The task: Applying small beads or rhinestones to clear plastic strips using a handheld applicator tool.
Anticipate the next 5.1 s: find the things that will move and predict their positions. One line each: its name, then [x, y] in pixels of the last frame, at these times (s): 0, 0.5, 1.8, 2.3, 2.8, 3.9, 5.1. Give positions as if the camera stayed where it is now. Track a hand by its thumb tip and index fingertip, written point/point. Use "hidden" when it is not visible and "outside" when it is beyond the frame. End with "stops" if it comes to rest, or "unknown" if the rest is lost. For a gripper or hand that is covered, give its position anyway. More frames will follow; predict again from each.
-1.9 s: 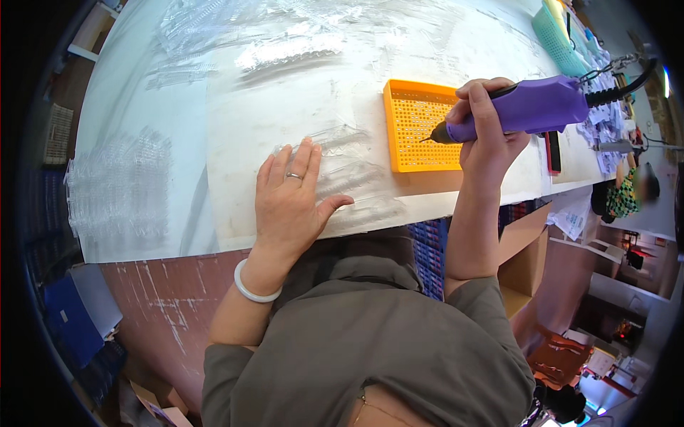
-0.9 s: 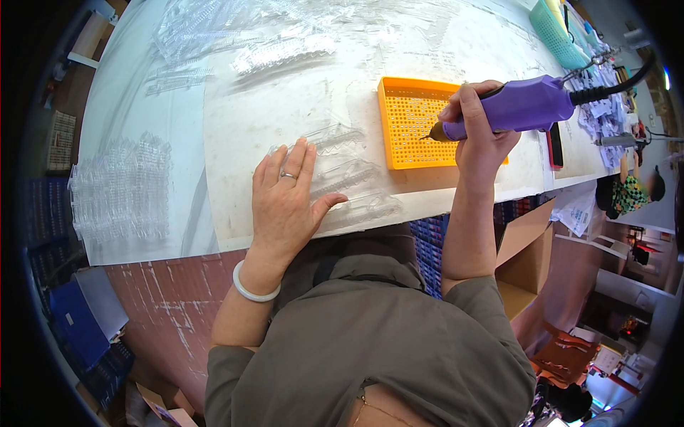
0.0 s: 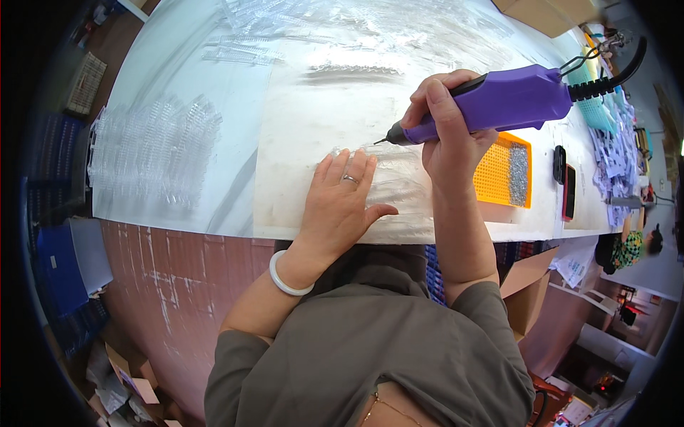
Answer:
purple electric screwdriver: [489, 104] [470, 98] [440, 86] [468, 81] [563, 167] [558, 171] [507, 118]
left hand: [389, 209]/[373, 160] [390, 210]/[374, 158] [389, 209]/[374, 157] [389, 209]/[377, 159] [374, 208]/[363, 162] [374, 208]/[365, 160] [372, 183]/[362, 151]
right hand: [432, 89]/[435, 88] [414, 89]/[420, 86] [374, 88]/[379, 90] [399, 76]/[401, 67] [540, 143]/[544, 142] [535, 146]/[535, 146] [466, 96]/[470, 95]

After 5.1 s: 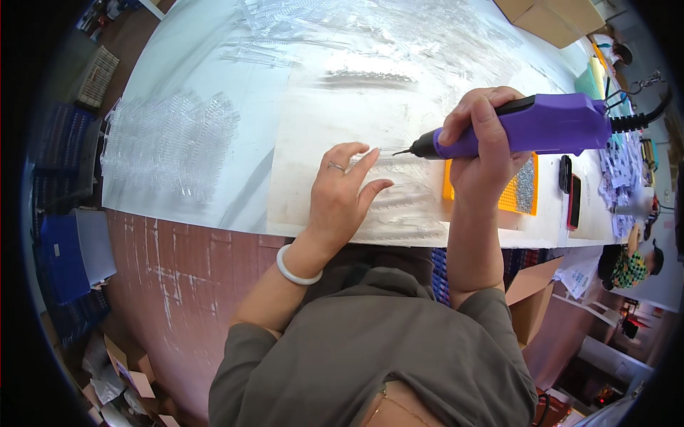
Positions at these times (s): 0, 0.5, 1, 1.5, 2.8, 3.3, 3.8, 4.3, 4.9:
purple electric screwdriver: [518, 126] [465, 115] [447, 120] [489, 108] [426, 92] [411, 88] [550, 133] [555, 163] [552, 166]
clear plastic strip: [393, 161] [393, 161] [393, 161] [393, 161] [393, 161] [393, 161] [380, 160] [385, 150] [381, 152]
left hand: [387, 186]/[379, 153] [358, 173]/[359, 168] [361, 190]/[365, 182] [375, 197]/[373, 175] [391, 212]/[376, 165] [389, 214]/[375, 167] [380, 212]/[371, 169] [375, 195]/[372, 160] [383, 200]/[393, 186]
right hand: [482, 104]/[485, 104] [408, 112]/[415, 116] [388, 134]/[396, 132] [431, 95]/[440, 94] [363, 96]/[369, 90] [341, 107]/[346, 99] [527, 113]/[531, 107] [529, 143]/[531, 140] [521, 145]/[523, 144]

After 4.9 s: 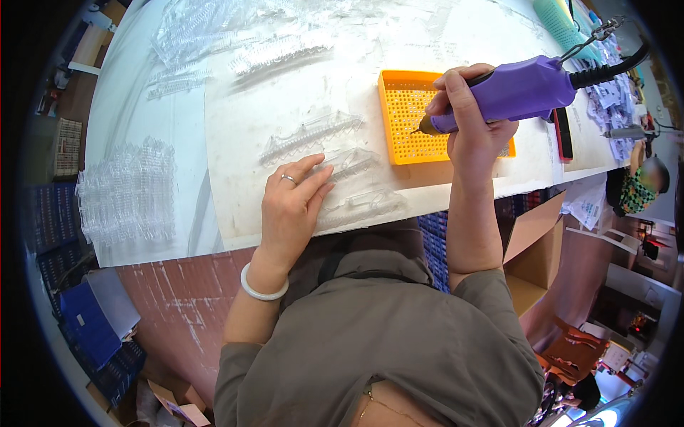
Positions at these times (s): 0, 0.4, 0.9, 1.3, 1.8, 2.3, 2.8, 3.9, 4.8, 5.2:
purple electric screwdriver: [502, 94] [497, 92] [485, 112] [453, 125] [462, 131] [446, 106] [447, 128] [444, 116] [411, 93] [504, 94]
left hand: [324, 186]/[328, 169] [323, 185]/[327, 170] [328, 185]/[328, 169] [340, 181]/[337, 162] [346, 192]/[341, 172] [347, 202]/[342, 173] [341, 183]/[335, 169] [344, 194]/[344, 174] [348, 198]/[345, 173] [351, 208]/[342, 178]
right hand: [452, 79]/[454, 77] [446, 82]/[449, 83] [430, 92]/[440, 89] [399, 114]/[418, 99] [383, 123]/[399, 120] [373, 105]/[383, 99] [370, 120]/[386, 121] [368, 106]/[376, 111] [343, 112]/[346, 101] [454, 78]/[457, 74]

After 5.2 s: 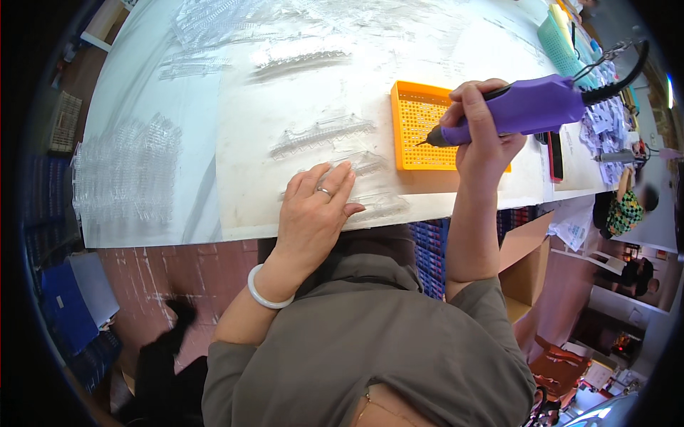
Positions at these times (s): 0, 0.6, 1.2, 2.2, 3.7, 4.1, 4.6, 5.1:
purple electric screwdriver: [513, 110] [506, 115] [512, 120] [465, 137] [409, 116] [402, 116] [396, 105] [440, 112]
left hand: [356, 207]/[351, 177] [356, 209]/[350, 176] [354, 209]/[352, 174] [344, 198]/[337, 174] [353, 216]/[336, 176] stops
right hand: [471, 92]/[473, 89] [459, 98]/[462, 96] [467, 100]/[470, 104] [389, 121]/[405, 116] [328, 124]/[337, 115] [324, 123]/[333, 117] [319, 120]/[327, 115] [358, 117]/[363, 92]

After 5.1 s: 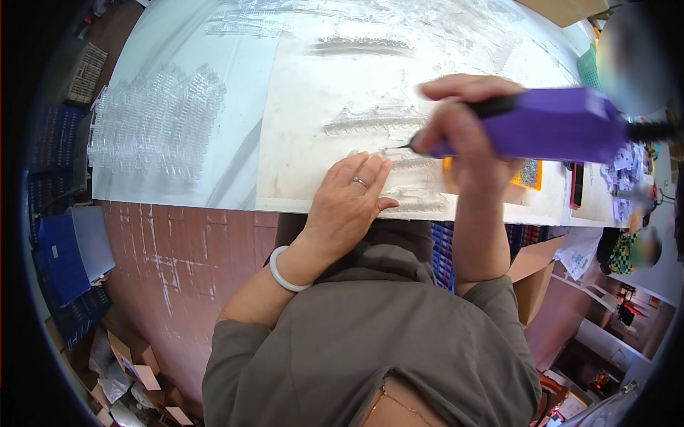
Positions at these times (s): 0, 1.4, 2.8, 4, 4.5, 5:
purple electric screwdriver: [526, 125] [553, 142] [530, 138] [447, 109] [434, 110] [544, 124]
clear plastic strip: [393, 164] [390, 163] [390, 163] [377, 167] [376, 170] [380, 164]
left hand: [392, 205]/[386, 165] [384, 210]/[373, 170] [378, 181]/[379, 163] [373, 203]/[364, 170] [370, 204]/[362, 173] [362, 189]/[365, 165]
right hand: [450, 110]/[463, 89] [516, 117]/[519, 116] [483, 121]/[501, 105] [366, 108]/[377, 103] [342, 120]/[353, 122] [506, 86]/[523, 80]

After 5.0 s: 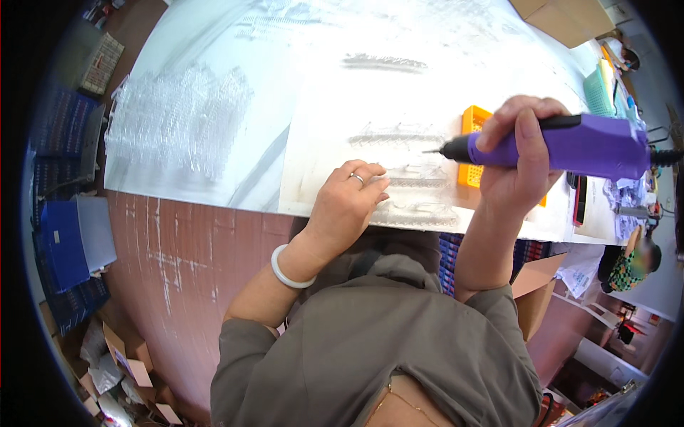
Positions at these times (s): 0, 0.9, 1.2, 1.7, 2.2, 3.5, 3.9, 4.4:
purple electric screwdriver: [550, 145] [578, 195] [567, 181] [564, 176] [562, 175] [567, 192] [553, 179] [546, 170]
clear plastic strip: [400, 177] [400, 145] stops
clear plastic strip: [411, 213] [414, 213] [434, 195] [526, 197] [418, 194] [410, 198] stops
left hand: [383, 199]/[387, 177] [400, 234]/[413, 223] [431, 232]/[444, 208] outside/[611, 367] [401, 221]/[422, 205] [412, 230]/[425, 203] stops
right hand: [520, 113]/[534, 108] [551, 168]/[559, 167] [536, 158]/[540, 156] [535, 152]/[537, 152] [528, 153]/[532, 151] [538, 168]/[545, 165] [516, 159]/[521, 156] [493, 158]/[500, 154]

